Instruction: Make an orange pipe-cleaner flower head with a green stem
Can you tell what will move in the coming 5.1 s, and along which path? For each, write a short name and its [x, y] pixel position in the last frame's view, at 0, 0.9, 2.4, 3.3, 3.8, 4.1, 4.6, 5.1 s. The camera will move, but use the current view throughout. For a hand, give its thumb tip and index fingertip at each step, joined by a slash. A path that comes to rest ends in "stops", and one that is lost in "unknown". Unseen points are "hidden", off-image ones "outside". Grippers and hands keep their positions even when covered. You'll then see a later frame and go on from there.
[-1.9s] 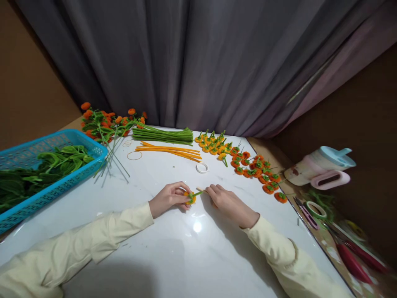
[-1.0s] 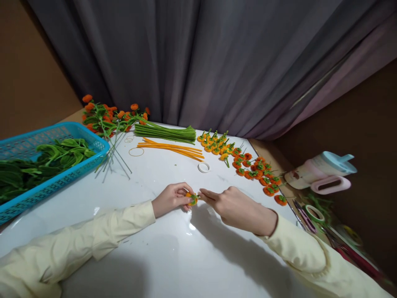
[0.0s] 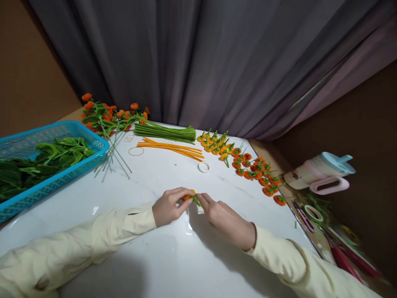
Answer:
wooden stick: hidden [224, 222] [219, 214] [225, 205] [223, 196] stops
right hand: [213, 210]/[196, 202] [198, 209]/[195, 212] [201, 206]/[197, 202] [199, 202]/[203, 208] [208, 190]/[202, 187] [206, 194]/[200, 190] [205, 201]/[200, 204] [202, 199]/[202, 204]

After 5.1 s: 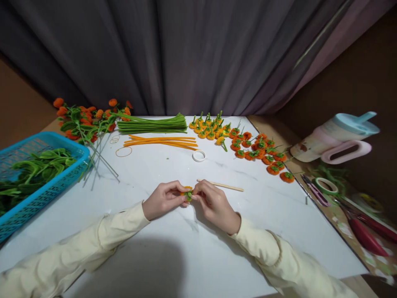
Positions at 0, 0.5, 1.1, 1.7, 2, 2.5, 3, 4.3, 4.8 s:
right hand: [195, 193]/[195, 199] [197, 194]/[195, 196] [198, 196]/[194, 200] [197, 195]/[195, 199] [200, 196]/[196, 202] [198, 206]/[195, 211] [202, 188]/[198, 193] [197, 193]/[196, 196] [198, 198]/[196, 202]

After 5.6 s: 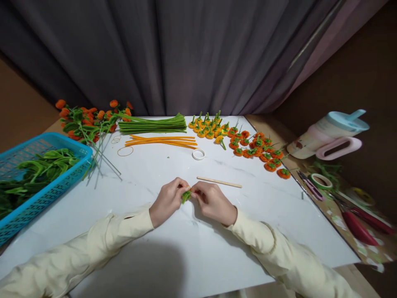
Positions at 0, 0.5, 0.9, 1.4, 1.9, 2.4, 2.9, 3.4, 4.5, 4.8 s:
orange pipe-cleaner flower head with green stem: [186, 195] [187, 192] [191, 190] [188, 189] [186, 191] [185, 190] [185, 188] [185, 186] [185, 193] [185, 195]
left hand: [187, 186]/[188, 190] [188, 184]/[187, 184] [189, 184]/[193, 183] [189, 183]/[193, 183] [188, 182]/[189, 190] [189, 183]/[186, 187] [189, 183]/[185, 187] [188, 183]/[187, 186] [190, 181]/[192, 196] [190, 182]/[193, 195]
right hand: [197, 195]/[192, 198] [194, 191]/[193, 195] [195, 186]/[197, 188] [198, 191]/[196, 188] [199, 194]/[191, 195] [196, 194]/[191, 196] [192, 195]/[188, 196] [195, 194]/[189, 193] stops

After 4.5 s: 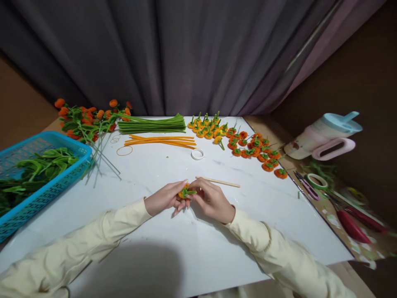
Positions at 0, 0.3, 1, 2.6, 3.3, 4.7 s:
red-handled pliers: [349, 218] [349, 218] [349, 218] [349, 218] [372, 226] [216, 194]
left hand: [189, 180]/[191, 195] [189, 181]/[191, 194] [190, 184]/[190, 195] [187, 180]/[188, 190] [188, 182]/[191, 190] [189, 198]/[189, 194]
right hand: [191, 194]/[188, 192] [194, 194]/[188, 193] [193, 194]/[186, 194] [342, 213]/[356, 217] [368, 228]/[387, 212] [223, 199]/[218, 194]

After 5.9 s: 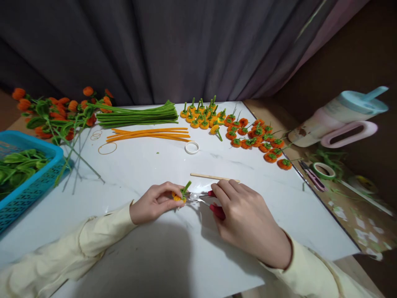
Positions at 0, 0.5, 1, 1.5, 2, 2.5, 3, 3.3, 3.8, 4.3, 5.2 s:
red-handled pliers: [211, 201] [211, 204] [211, 205] [211, 204] [211, 206] [210, 206] [208, 207] [208, 207] [206, 206] [208, 206] [296, 195]
left hand: [181, 204]/[181, 199] [181, 205]/[181, 199] [180, 205]/[181, 199] [180, 203]/[181, 197] [178, 203]/[181, 197] [179, 203]/[181, 199] [180, 203]/[180, 198] [180, 203]/[182, 198] [179, 202]/[182, 197] [179, 203]/[180, 198] [175, 202]/[176, 192]
right hand: [220, 205]/[215, 201] [218, 205]/[215, 203] [218, 204]/[216, 205] [217, 203]/[216, 204] [218, 209]/[216, 211] [216, 210]/[214, 212] [214, 212]/[213, 205] [213, 213]/[213, 206] [210, 205]/[212, 204] [212, 208]/[213, 208] [293, 198]/[293, 186]

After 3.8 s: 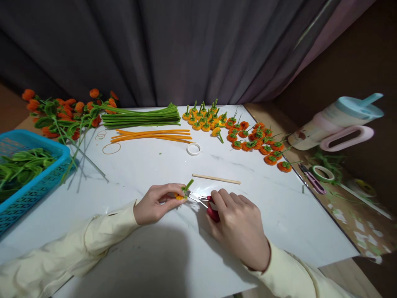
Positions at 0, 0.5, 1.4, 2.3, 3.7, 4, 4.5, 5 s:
red-handled pliers: [208, 205] [210, 205] [295, 196] [359, 209] [348, 206] stops
left hand: [182, 201]/[184, 197] [181, 202]/[183, 198] [178, 201]/[179, 191] [178, 202]/[181, 192] [182, 202]/[181, 185] [182, 202]/[185, 185] [183, 203]/[185, 189] [181, 197]/[180, 197]
right hand: [212, 205]/[214, 204] [214, 208]/[214, 208] [292, 199]/[292, 187] [342, 196]/[354, 205] [190, 201]/[188, 188] [194, 197]/[186, 189] [193, 197]/[188, 192] [194, 197]/[188, 195]

